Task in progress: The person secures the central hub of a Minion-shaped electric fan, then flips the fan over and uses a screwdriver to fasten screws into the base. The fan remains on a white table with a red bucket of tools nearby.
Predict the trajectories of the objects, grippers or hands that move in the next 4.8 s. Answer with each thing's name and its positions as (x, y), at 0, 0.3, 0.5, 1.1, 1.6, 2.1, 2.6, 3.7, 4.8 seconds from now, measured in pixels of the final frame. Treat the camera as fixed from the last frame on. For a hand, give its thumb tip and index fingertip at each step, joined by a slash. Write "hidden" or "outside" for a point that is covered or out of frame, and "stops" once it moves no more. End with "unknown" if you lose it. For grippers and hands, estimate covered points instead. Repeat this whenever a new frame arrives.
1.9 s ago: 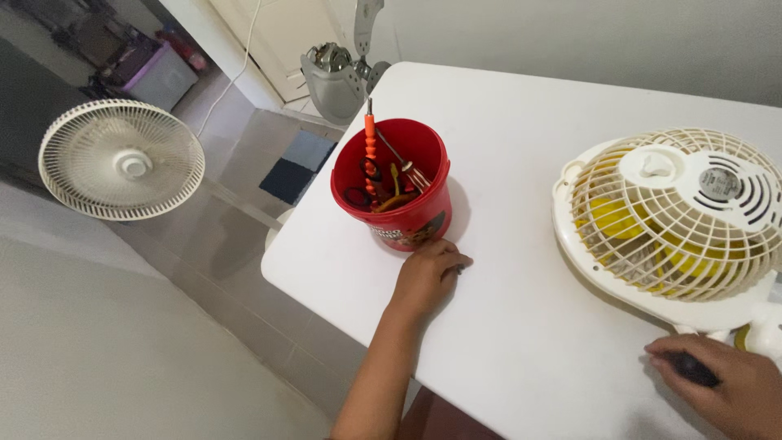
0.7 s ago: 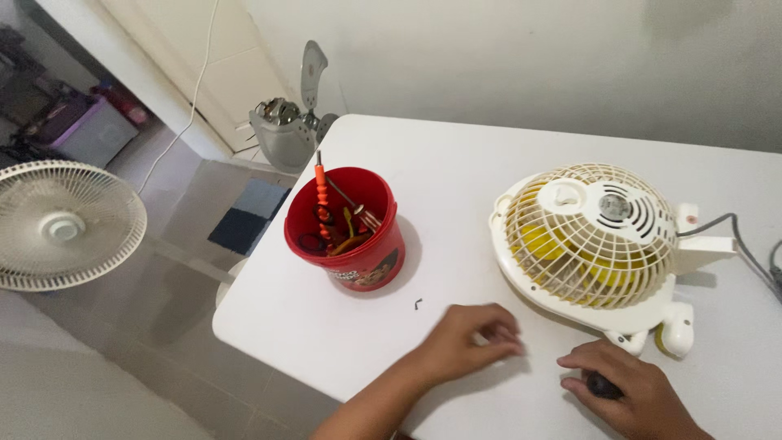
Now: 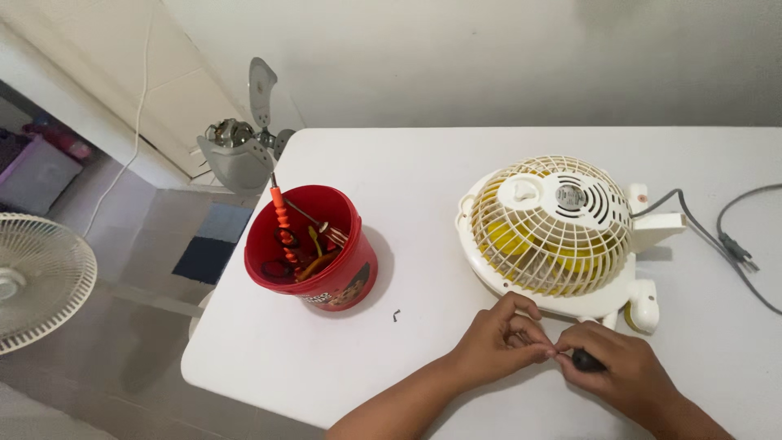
black-handled screwdriver: (588, 362) (591, 340) (575, 315) (520, 297) (514, 292) (517, 296) (521, 296) (633, 325) (693, 326)
small screw: (553, 352) (554, 332) hidden hidden hidden hidden hidden (599, 321) (600, 318)
left hand: (545, 349)/(533, 318) (521, 318)/(508, 290) (478, 276)/(462, 255) (489, 277)/(491, 263) (490, 278)/(498, 268) (489, 278)/(496, 268) (494, 280)/(498, 269) (542, 307)/(554, 304) (584, 315)/(607, 328)
right hand: (558, 367)/(562, 344) (555, 346)/(560, 328) (547, 318)/(549, 300) (511, 303)/(516, 284) (508, 300)/(517, 292) (510, 303)/(517, 295) (511, 300)/(520, 293) (605, 324)/(610, 318) (705, 312)/(673, 297)

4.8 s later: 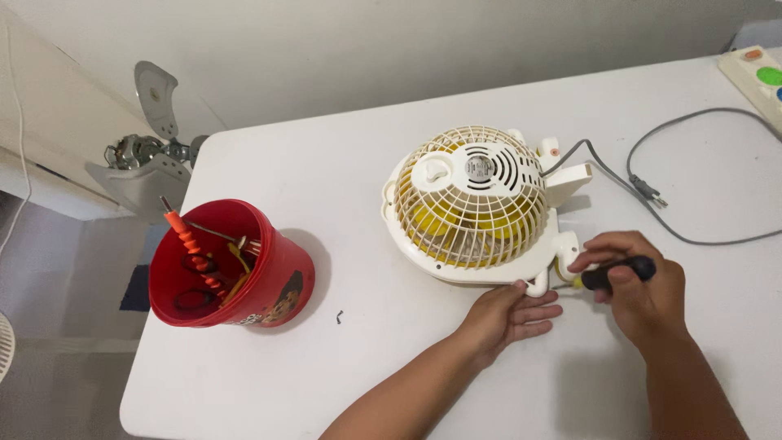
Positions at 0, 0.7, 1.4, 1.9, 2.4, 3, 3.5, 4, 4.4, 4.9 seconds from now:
black-handled screwdriver: (607, 276) (570, 265) (564, 269) (548, 271) (544, 270) (544, 272) (543, 270) (542, 273) (549, 273) (540, 273)
right hand: (613, 262)/(590, 249) (555, 262)/(564, 241) (543, 270)/(558, 243) (545, 281)/(548, 241) (542, 275)/(546, 247) (559, 271)/(549, 248) (534, 278)/(552, 254) (546, 278)/(554, 259) (536, 280)/(564, 259) (540, 278)/(556, 261)

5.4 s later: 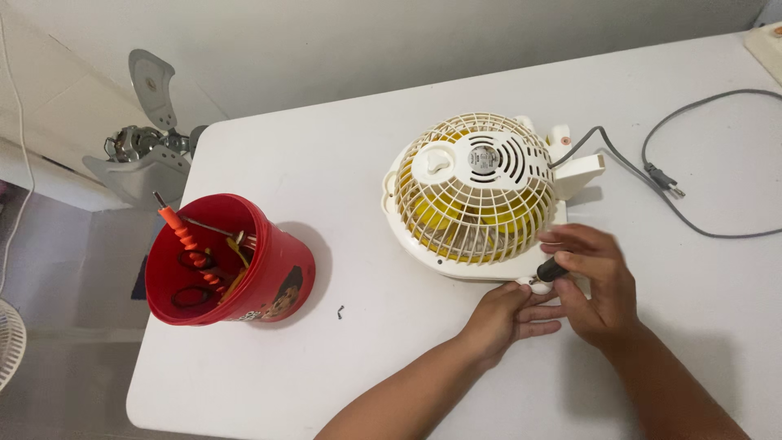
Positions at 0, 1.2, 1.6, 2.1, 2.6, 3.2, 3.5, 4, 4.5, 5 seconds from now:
right hand: (557, 270)/(564, 254) (551, 273)/(553, 250) (560, 276)/(552, 257) (539, 275)/(555, 253) (563, 277)/(564, 256) (542, 282)/(563, 261) (545, 275)/(558, 257) (538, 276)/(563, 257) (543, 273)/(556, 259) (549, 280)/(559, 262)

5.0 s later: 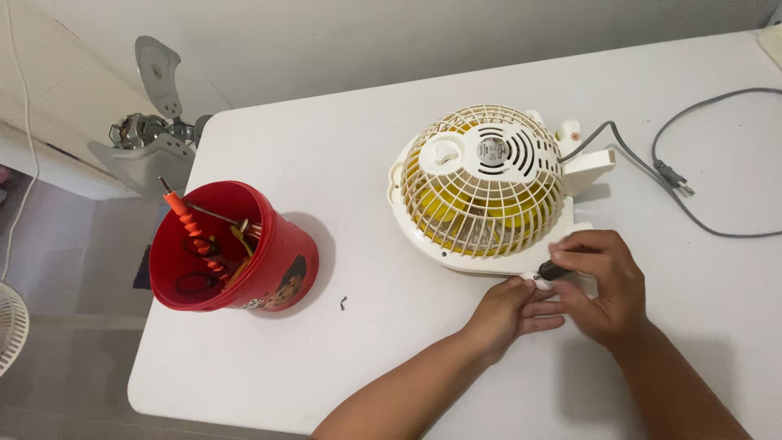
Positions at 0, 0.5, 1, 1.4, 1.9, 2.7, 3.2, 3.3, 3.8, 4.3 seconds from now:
right hand: (554, 274)/(565, 257) (557, 271)/(566, 247) (545, 272)/(574, 245) (560, 271)/(558, 244) (549, 265)/(571, 243) (570, 269)/(566, 237) (549, 270)/(571, 239) (555, 271)/(566, 245) (556, 271)/(568, 245) (556, 273)/(550, 252)

